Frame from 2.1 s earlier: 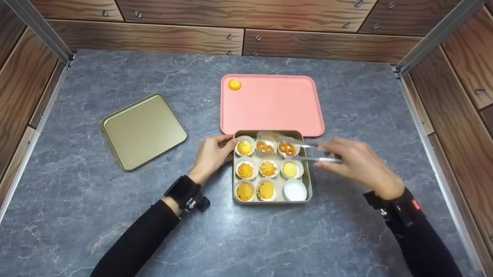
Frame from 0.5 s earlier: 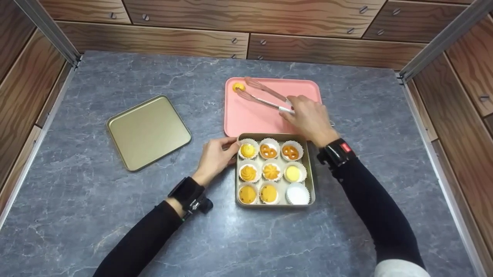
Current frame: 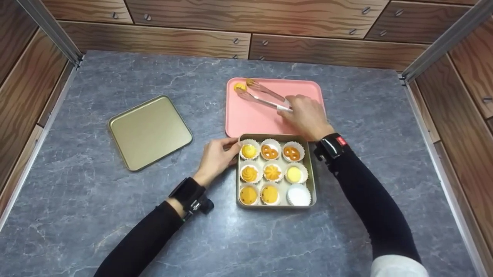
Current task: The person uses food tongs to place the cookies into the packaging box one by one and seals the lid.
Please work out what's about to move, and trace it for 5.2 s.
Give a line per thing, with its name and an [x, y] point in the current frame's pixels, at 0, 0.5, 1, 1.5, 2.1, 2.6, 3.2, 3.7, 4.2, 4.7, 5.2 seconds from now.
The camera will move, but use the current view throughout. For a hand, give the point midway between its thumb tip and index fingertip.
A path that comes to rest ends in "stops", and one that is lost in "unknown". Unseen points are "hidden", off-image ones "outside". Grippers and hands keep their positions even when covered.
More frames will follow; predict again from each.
metal food tongs: [280, 102] [276, 102] [276, 102] [285, 105] [302, 115] [319, 132] [331, 144] [343, 152] [350, 165] [354, 166] [349, 164]
yellow swirl cookie: [240, 88] [240, 87] [240, 86] [246, 89] [258, 97] [267, 113] [274, 131] [280, 148] [288, 172] [293, 181] [289, 185]
gold square cookie tin: [275, 171] [275, 171] [275, 171] [275, 171] [275, 171] [275, 171] [275, 171] [275, 171] [275, 171] [275, 171] [265, 166]
left hand: [249, 146] [249, 146] [249, 146] [249, 146] [249, 146] [249, 146] [249, 145] [248, 146] [248, 146] [248, 145] [238, 142]
right hand: [288, 115] [283, 115] [282, 114] [292, 119] [308, 127] [326, 139] [340, 150] [350, 158] [355, 170] [358, 172] [349, 171]

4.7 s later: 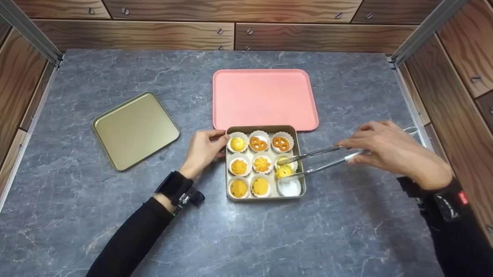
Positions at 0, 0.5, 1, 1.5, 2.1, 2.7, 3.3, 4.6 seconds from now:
metal food tongs: [343, 153] [337, 152] [337, 152] [334, 144] [359, 117] [354, 123] [350, 125] [351, 128]
yellow swirl cookie: [283, 172] [279, 176] [277, 180] stops
gold square cookie tin: [264, 163] [254, 158] stops
left hand: [236, 138] [226, 136] [226, 136] [226, 135] [227, 135] [226, 135] [226, 135] [149, 119]
right hand: [346, 159] [337, 158] [338, 158] [339, 149] [369, 128] [362, 132] [358, 137] [338, 127]

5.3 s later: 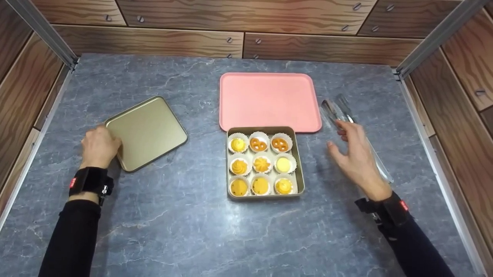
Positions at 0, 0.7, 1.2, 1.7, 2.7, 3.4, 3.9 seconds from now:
gold square tin lid: [145, 133] [152, 131] [175, 104] [230, 106] [282, 139] [281, 145] [277, 145]
left hand: [122, 143] [126, 125] [154, 111] [200, 113] [255, 147] [257, 162] [239, 135]
right hand: [338, 136] [336, 138] [331, 141] [327, 136] [323, 137] [318, 137] [316, 141]

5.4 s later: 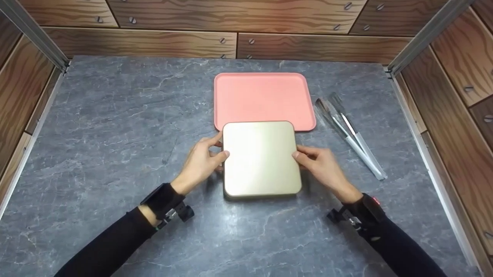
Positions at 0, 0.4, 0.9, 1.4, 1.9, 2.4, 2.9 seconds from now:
left hand: [234, 146] [233, 147] [232, 148] [232, 148] [232, 139] [255, 142] [256, 143]
right hand: [300, 153] [300, 153] [299, 153] [298, 154] [299, 147] [277, 142] [277, 142]

